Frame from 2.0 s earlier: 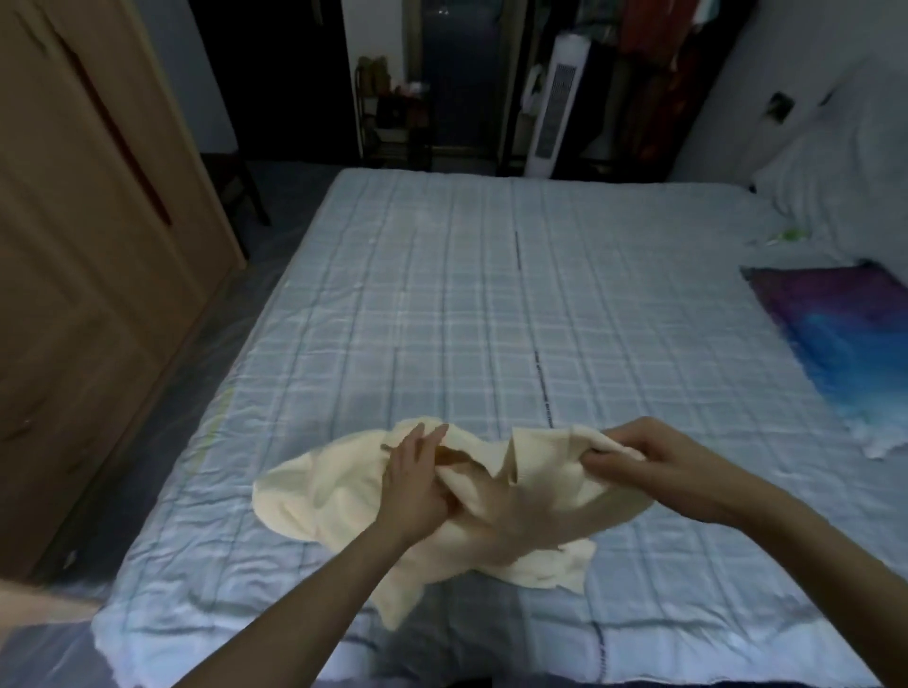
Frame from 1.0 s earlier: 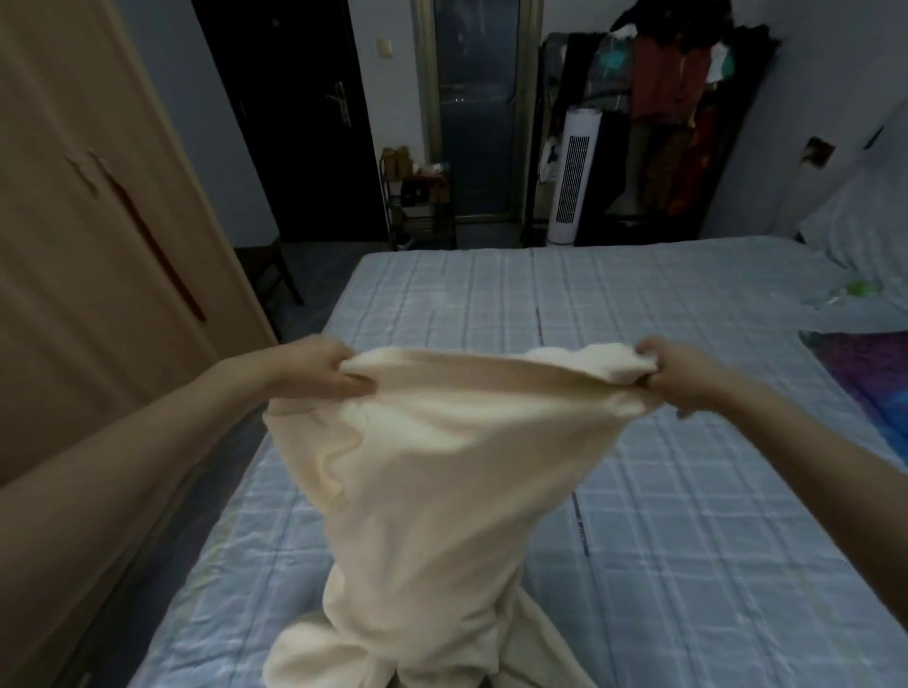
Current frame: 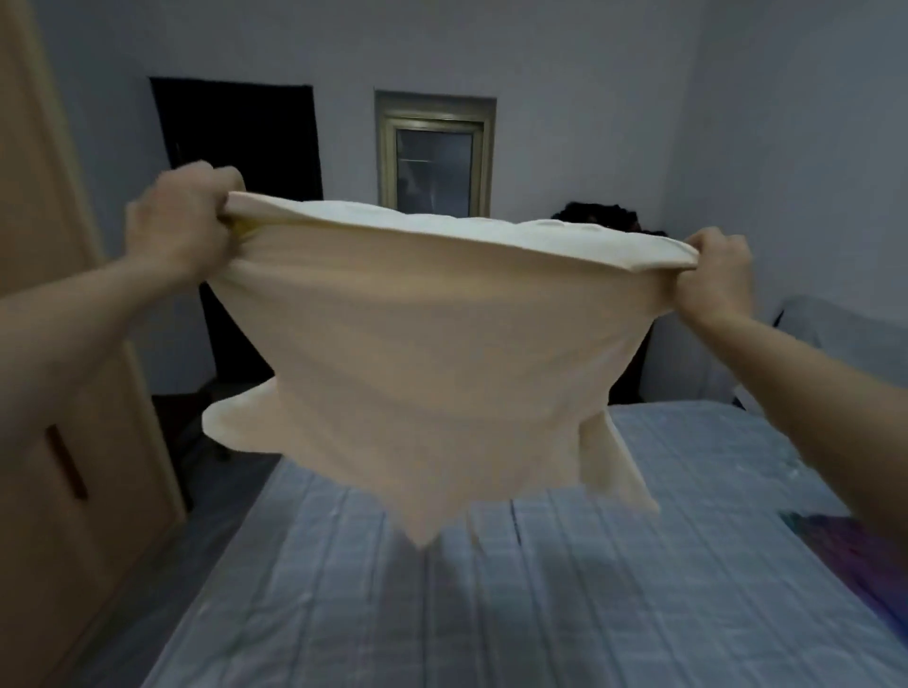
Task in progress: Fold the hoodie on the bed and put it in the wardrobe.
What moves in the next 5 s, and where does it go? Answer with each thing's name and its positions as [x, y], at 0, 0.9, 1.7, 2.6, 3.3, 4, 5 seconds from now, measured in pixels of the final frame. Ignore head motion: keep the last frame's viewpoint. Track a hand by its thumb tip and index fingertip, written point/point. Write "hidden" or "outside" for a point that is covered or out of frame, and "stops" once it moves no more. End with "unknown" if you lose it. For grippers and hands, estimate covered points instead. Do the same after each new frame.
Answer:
cream hoodie: [437, 369] outside outside outside outside outside outside
left hand: [222, 220]/[232, 212] outside outside outside outside outside outside
right hand: [698, 266]/[687, 252] outside outside outside outside outside [689, 644]/[686, 643]

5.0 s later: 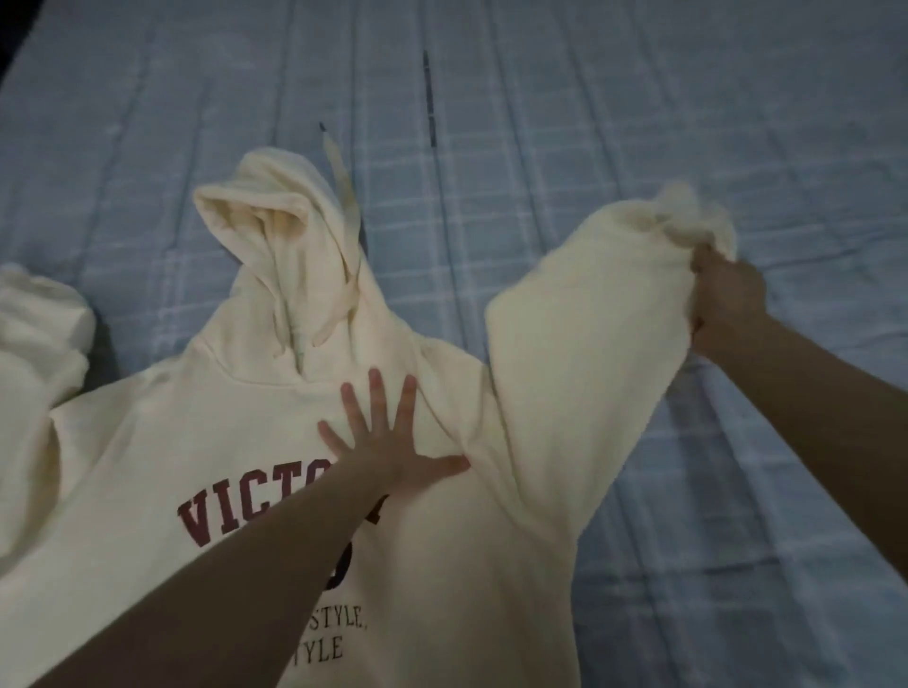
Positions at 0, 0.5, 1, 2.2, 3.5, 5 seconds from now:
cream hoodie: [305, 567] [329, 553] [348, 541] [384, 535] [214, 546] [198, 516]
left hand: [473, 459]/[406, 373] [452, 437]/[403, 369] [517, 399]/[500, 347] [598, 523]/[601, 463] outside outside

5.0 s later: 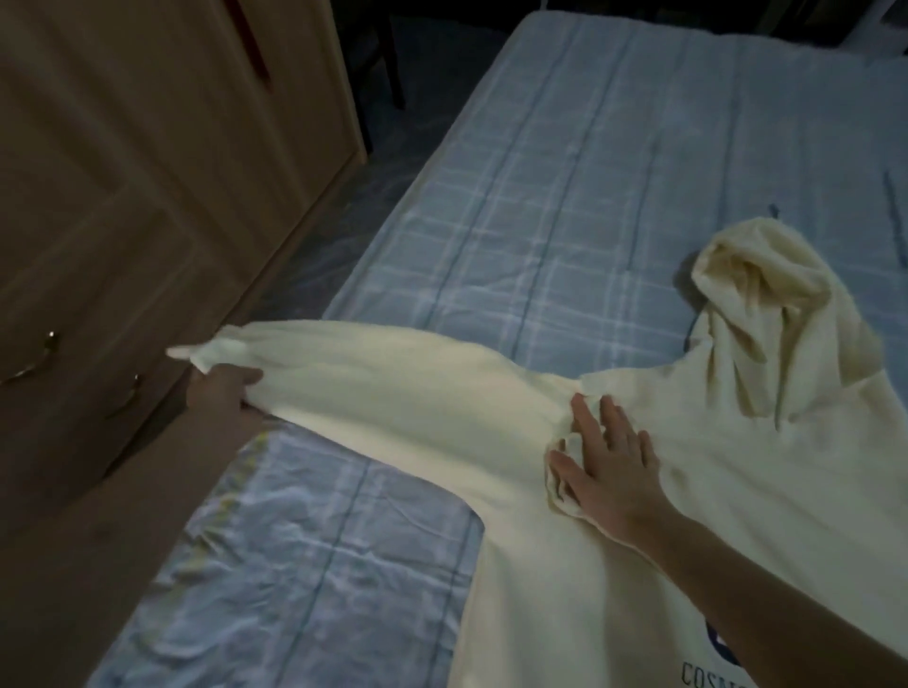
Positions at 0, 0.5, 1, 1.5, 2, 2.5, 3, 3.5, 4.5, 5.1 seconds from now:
cream hoodie: [660, 539] [649, 533] [696, 579] [761, 602] [765, 618] [757, 607] [762, 590] [764, 567] [776, 583] [756, 587]
right hand: [557, 452]/[580, 395] [620, 395]/[610, 395] [546, 486]/[559, 440] outside outside outside outside [884, 524]/[897, 508] outside outside

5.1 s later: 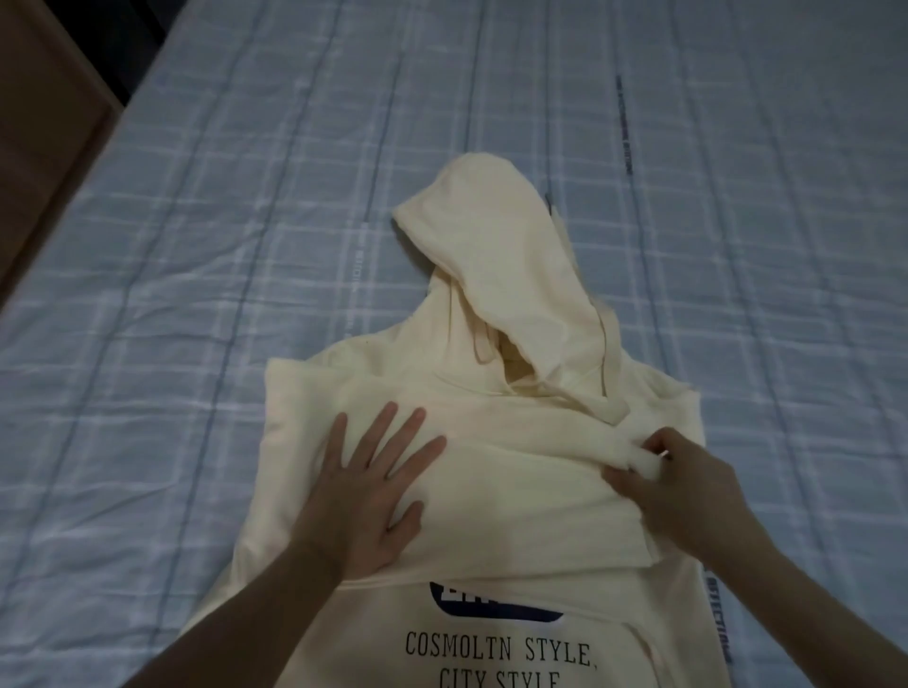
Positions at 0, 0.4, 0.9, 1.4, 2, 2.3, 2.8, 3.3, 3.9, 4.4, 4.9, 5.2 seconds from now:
cream hoodie: [482, 532] [484, 509] [490, 506] [475, 590] [484, 577] [485, 579] [484, 578] [484, 575] [477, 548] [473, 543] [469, 577] [468, 634]
left hand: [417, 505]/[438, 438] [420, 505]/[438, 438] [419, 512]/[439, 439] [424, 518]/[426, 461] [421, 379]/[463, 394] [376, 347]/[419, 346] [418, 406]/[449, 391] [354, 497]/[352, 463] [451, 485]/[449, 424] [381, 428]/[389, 326] [373, 443]/[389, 391] [366, 448]/[376, 408]
right hand: [600, 470]/[637, 463] [546, 351]/[584, 319] [536, 147]/[530, 141] [562, 614]/[543, 595] [575, 497]/[611, 491] [619, 470]/[609, 447] [604, 444]/[586, 437] [602, 511]/[654, 456] [509, 480]/[514, 430] [559, 435]/[550, 366] [587, 466]/[584, 403] [643, 552]/[618, 453]

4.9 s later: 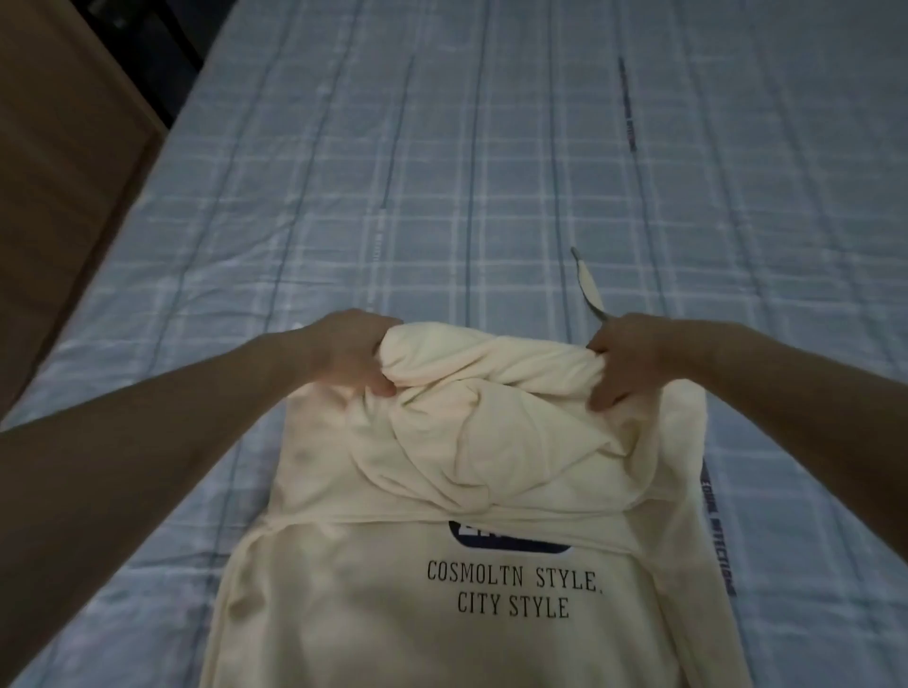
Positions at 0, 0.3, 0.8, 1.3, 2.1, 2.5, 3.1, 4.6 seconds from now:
cream hoodie: [482, 511] [479, 553] outside outside outside outside outside outside
left hand: [394, 395]/[408, 352] [387, 391]/[395, 356] [314, 484]/[352, 451] outside/[331, 672] outside/[377, 618] [366, 641]/[373, 567] [344, 664]/[355, 556] outside
right hand: [587, 410]/[587, 359] [635, 474]/[614, 394] [687, 544]/[690, 511] outside outside/[657, 623] [614, 659]/[627, 577] [625, 676]/[621, 571] outside

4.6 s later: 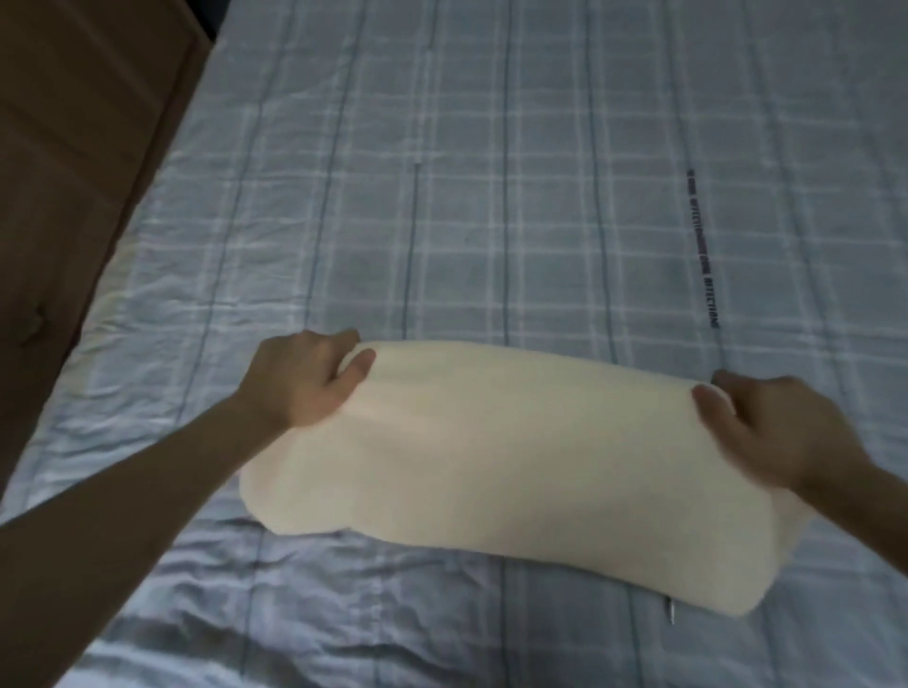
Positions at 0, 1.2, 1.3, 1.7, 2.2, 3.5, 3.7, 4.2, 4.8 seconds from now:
cream hoodie: [518, 461] [509, 445] [509, 445] [509, 445] [519, 463] hidden hidden hidden hidden
left hand: [368, 353]/[342, 361] [511, 421]/[516, 376] [513, 420]/[518, 376] [510, 414]/[519, 372] [396, 430]/[406, 351] unknown
right hand: [701, 388]/[724, 412] [585, 415]/[617, 367] [599, 425]/[632, 384] [592, 416]/[618, 380] [628, 443]/[619, 372] unknown

